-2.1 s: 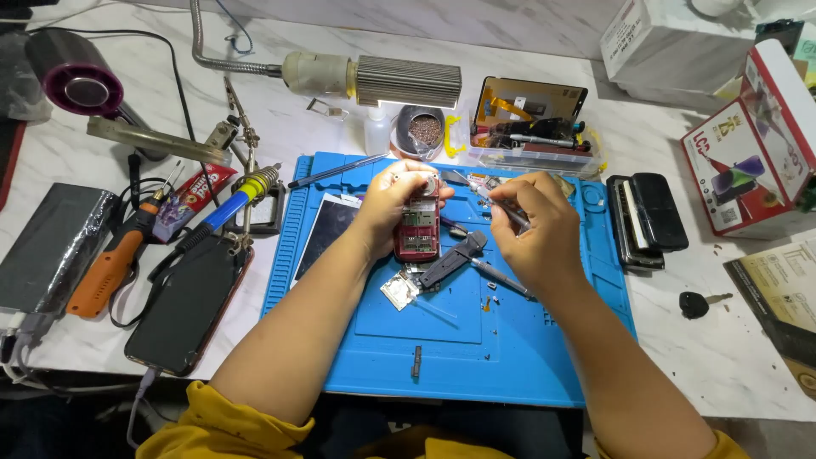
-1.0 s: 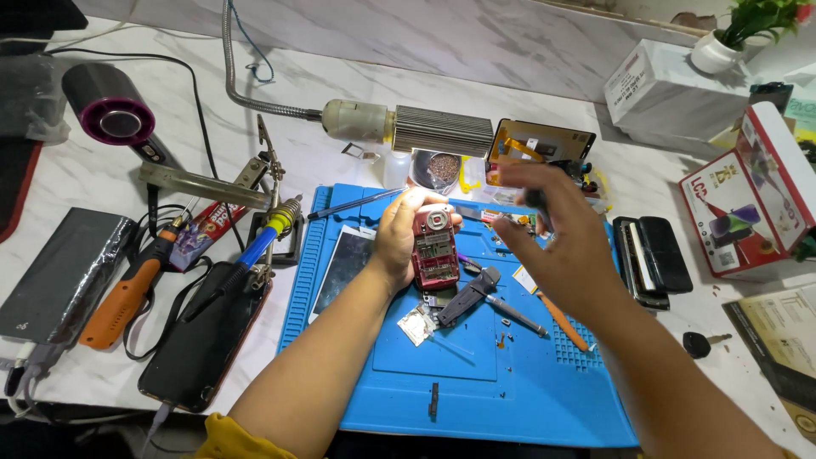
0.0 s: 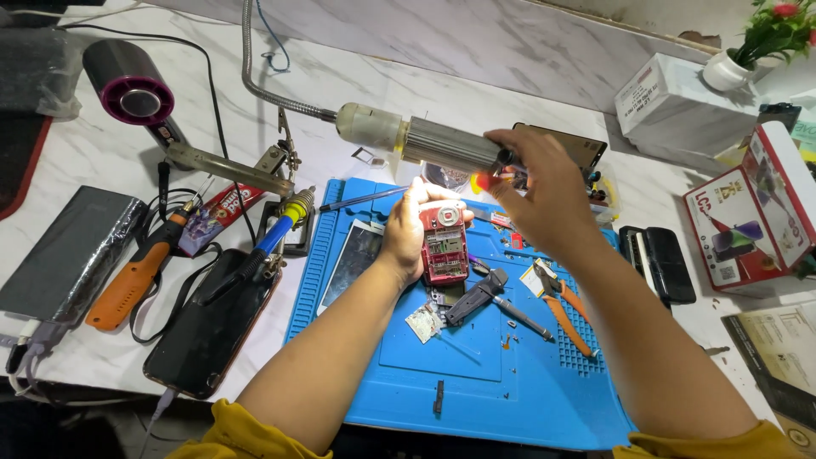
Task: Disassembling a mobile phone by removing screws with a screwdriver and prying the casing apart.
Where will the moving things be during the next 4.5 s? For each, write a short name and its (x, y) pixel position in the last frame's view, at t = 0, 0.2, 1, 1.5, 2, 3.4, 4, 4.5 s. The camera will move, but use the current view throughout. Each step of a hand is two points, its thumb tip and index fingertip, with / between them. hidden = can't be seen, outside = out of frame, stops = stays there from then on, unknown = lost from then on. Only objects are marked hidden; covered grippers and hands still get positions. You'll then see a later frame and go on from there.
red mobile phone: (444, 244) (443, 243) (469, 260) (485, 278) (488, 278) (488, 296) stops
grey precision screwdriver: (506, 161) (537, 113) (572, 234) (593, 256) (586, 262) (561, 255) stops
left hand: (416, 181)/(454, 201) (414, 179)/(454, 198) (456, 200)/(489, 219) (488, 213)/(515, 234) (493, 220)/(519, 236) (496, 224)/(522, 253) (495, 218)/(523, 256) (497, 220)/(523, 260)
right hand: (481, 177)/(490, 138) (509, 140)/(511, 94) (579, 233)/(568, 228) (561, 261)/(666, 251) (552, 261)/(644, 269) (535, 267)/(584, 243) (548, 256)/(587, 234) (552, 257)/(585, 240)

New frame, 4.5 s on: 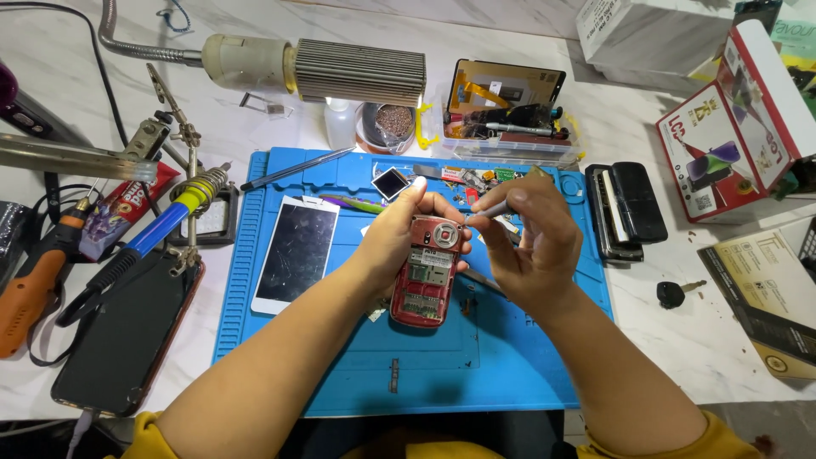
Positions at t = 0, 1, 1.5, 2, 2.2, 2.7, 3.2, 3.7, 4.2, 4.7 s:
grey precision screwdriver: (492, 210) (502, 208) (501, 209) (530, 221) (524, 234) (516, 232) (517, 233) (506, 233) (504, 232) (496, 230)
right hand: (485, 217)/(516, 194) (490, 215)/(538, 186) (483, 222)/(539, 186) (509, 228)/(580, 209) (499, 238)/(575, 233) (488, 232)/(553, 229) (491, 234)/(559, 230) (475, 237)/(538, 237) (482, 236)/(528, 229) (475, 238)/(502, 221)

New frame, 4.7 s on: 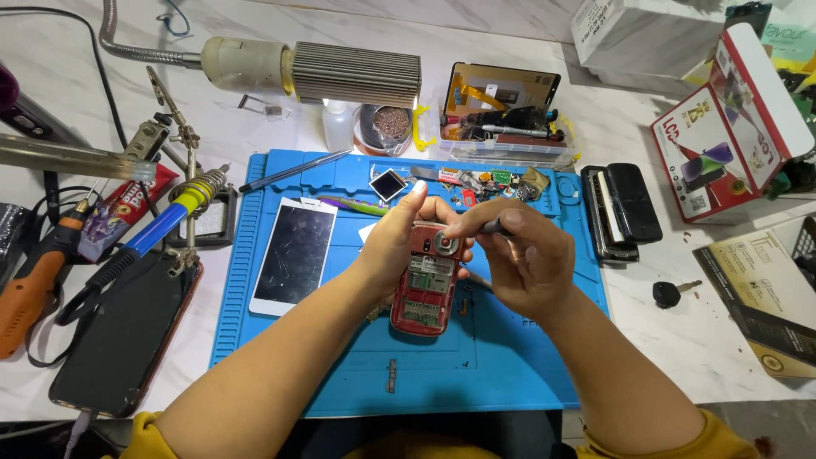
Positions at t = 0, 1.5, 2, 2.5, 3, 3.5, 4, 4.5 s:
red mobile phone: (426, 279) (428, 276) (428, 279) (418, 251) (382, 212) (377, 211) (390, 225) (406, 222)
grey precision screwdriver: (491, 227) (522, 226) (534, 229) (521, 210) (466, 189) (438, 204) (431, 204) (462, 220)
left hand: (426, 182)/(465, 228) (424, 183)/(468, 227) (431, 188)/(466, 237) (407, 189)/(437, 201) (355, 177)/(380, 156) (347, 171)/(379, 160) (369, 184)/(399, 180) (395, 198)/(416, 188)
right hand: (471, 235)/(496, 218) (501, 237)/(571, 212) (519, 236)/(589, 230) (498, 214)/(537, 197) (462, 205)/(503, 215) (441, 212)/(435, 196) (444, 218)/(439, 208) (466, 218)/(459, 224)

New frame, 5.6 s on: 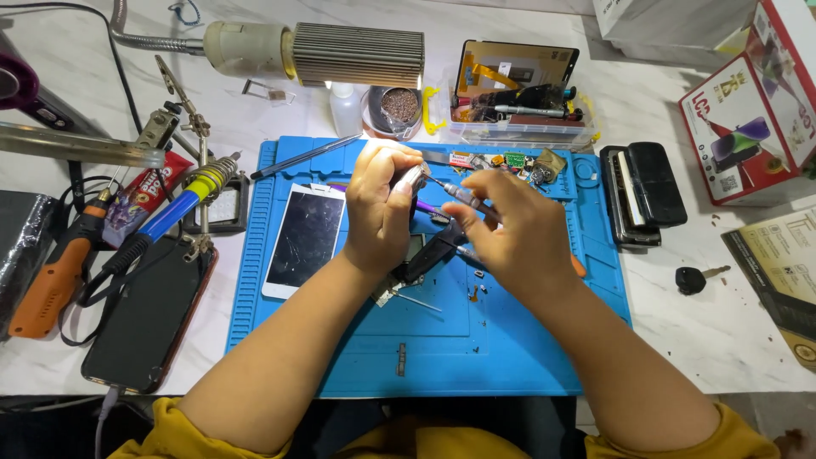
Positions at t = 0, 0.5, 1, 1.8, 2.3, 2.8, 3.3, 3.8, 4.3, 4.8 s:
red mobile phone: (413, 194) (422, 185) (421, 183) (398, 196) (378, 183) (373, 180) (376, 181) (379, 181) (371, 179) (377, 180)
grey precision screwdriver: (469, 199) (474, 186) (485, 191) (487, 196) (470, 216) (468, 228) (465, 229) (449, 224) (448, 215) (454, 224)
left hand: (401, 181)/(419, 169) (411, 176)/(432, 165) (417, 175)/(433, 180) (361, 148)/(431, 164) (328, 135)/(401, 144) (322, 133)/(395, 140) (326, 135)/(399, 144) (323, 137)/(398, 144) (314, 147)/(389, 142) (332, 148)/(395, 147)
right hand: (464, 195)/(464, 199) (481, 176)/(494, 158) (471, 196)/(496, 151) (478, 197)/(476, 183) (465, 216)/(452, 209) (467, 230)/(460, 226) (463, 236)/(459, 232) (457, 229)/(453, 230) (455, 214)/(442, 207) (443, 220)/(432, 208)

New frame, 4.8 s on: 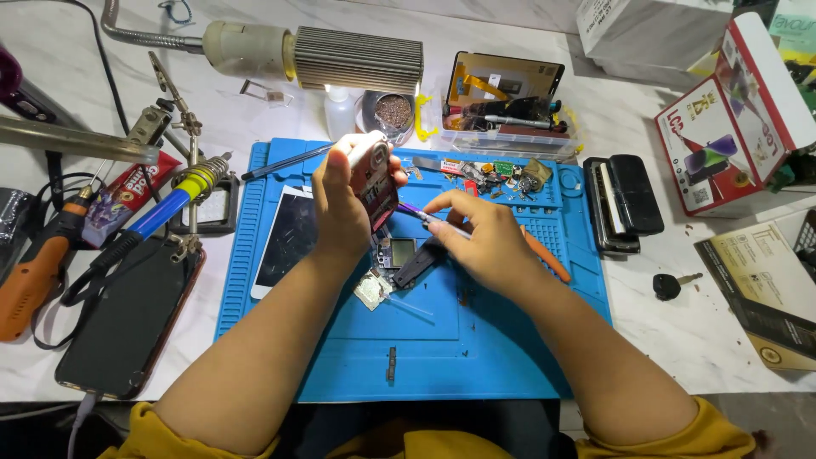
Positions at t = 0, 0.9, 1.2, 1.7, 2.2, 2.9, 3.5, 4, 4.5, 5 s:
red mobile phone: (374, 182) (381, 188) (370, 185) (377, 184) (377, 186) (376, 185) (354, 175) (355, 177) (358, 178) (362, 178)
grey precision screwdriver: (446, 227) (438, 219) (438, 220) (440, 221) (451, 222) (456, 221) (462, 227) (448, 227) (430, 220) (430, 219)
left hand: (331, 149)/(391, 150) (338, 165)/(400, 157) (322, 153)/(388, 154) (336, 150)/(397, 154) (336, 152)/(398, 154) (323, 153)/(396, 152) (293, 130)/(372, 133) (293, 133)/(365, 137) (298, 147)/(379, 141) (304, 148)/(385, 144)
right hand: (435, 223)/(425, 211) (440, 213)/(440, 233) (430, 226)/(438, 220) (444, 203)/(439, 205) (438, 224)/(453, 181) (448, 227)/(449, 188) (460, 228)/(448, 215) (454, 232)/(445, 230) (438, 228)/(433, 227) (442, 230)/(437, 228)

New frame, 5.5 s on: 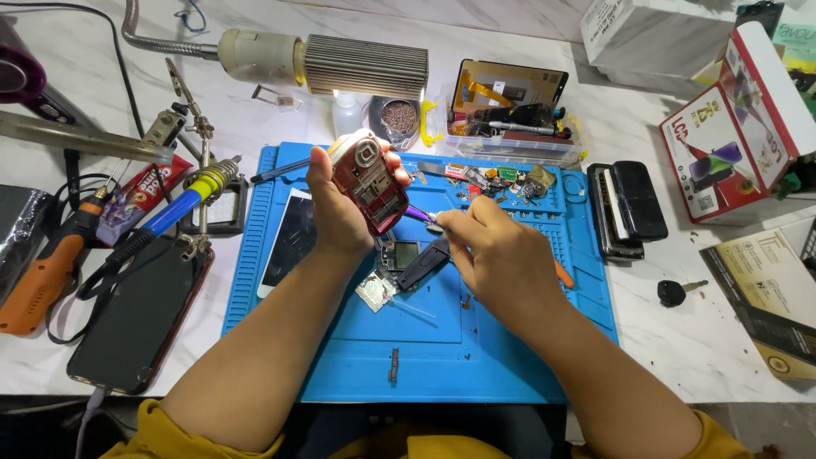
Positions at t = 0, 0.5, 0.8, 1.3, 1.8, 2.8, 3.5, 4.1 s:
red mobile phone: (369, 182) (379, 152) (348, 142) (344, 144) (355, 147) (378, 160) (390, 173) (369, 151)
grey precision screwdriver: (436, 221) (458, 208) (450, 205) (445, 194) (437, 186) (459, 190) (469, 208) (479, 194)
left hand: (313, 150)/(391, 147) (350, 133)/(392, 133) (376, 148)/(361, 129) (371, 138)/(352, 125) (385, 146)/(359, 131) (418, 161)/(397, 145) (421, 167)/(406, 159) (399, 150)/(381, 134)
right hand: (456, 233)/(444, 230) (460, 218)/(449, 202) (457, 217)/(443, 201) (452, 206)/(437, 184) (444, 202)/(431, 181) (456, 194)/(450, 186) (473, 182)/(471, 176) (470, 187)/(464, 181)

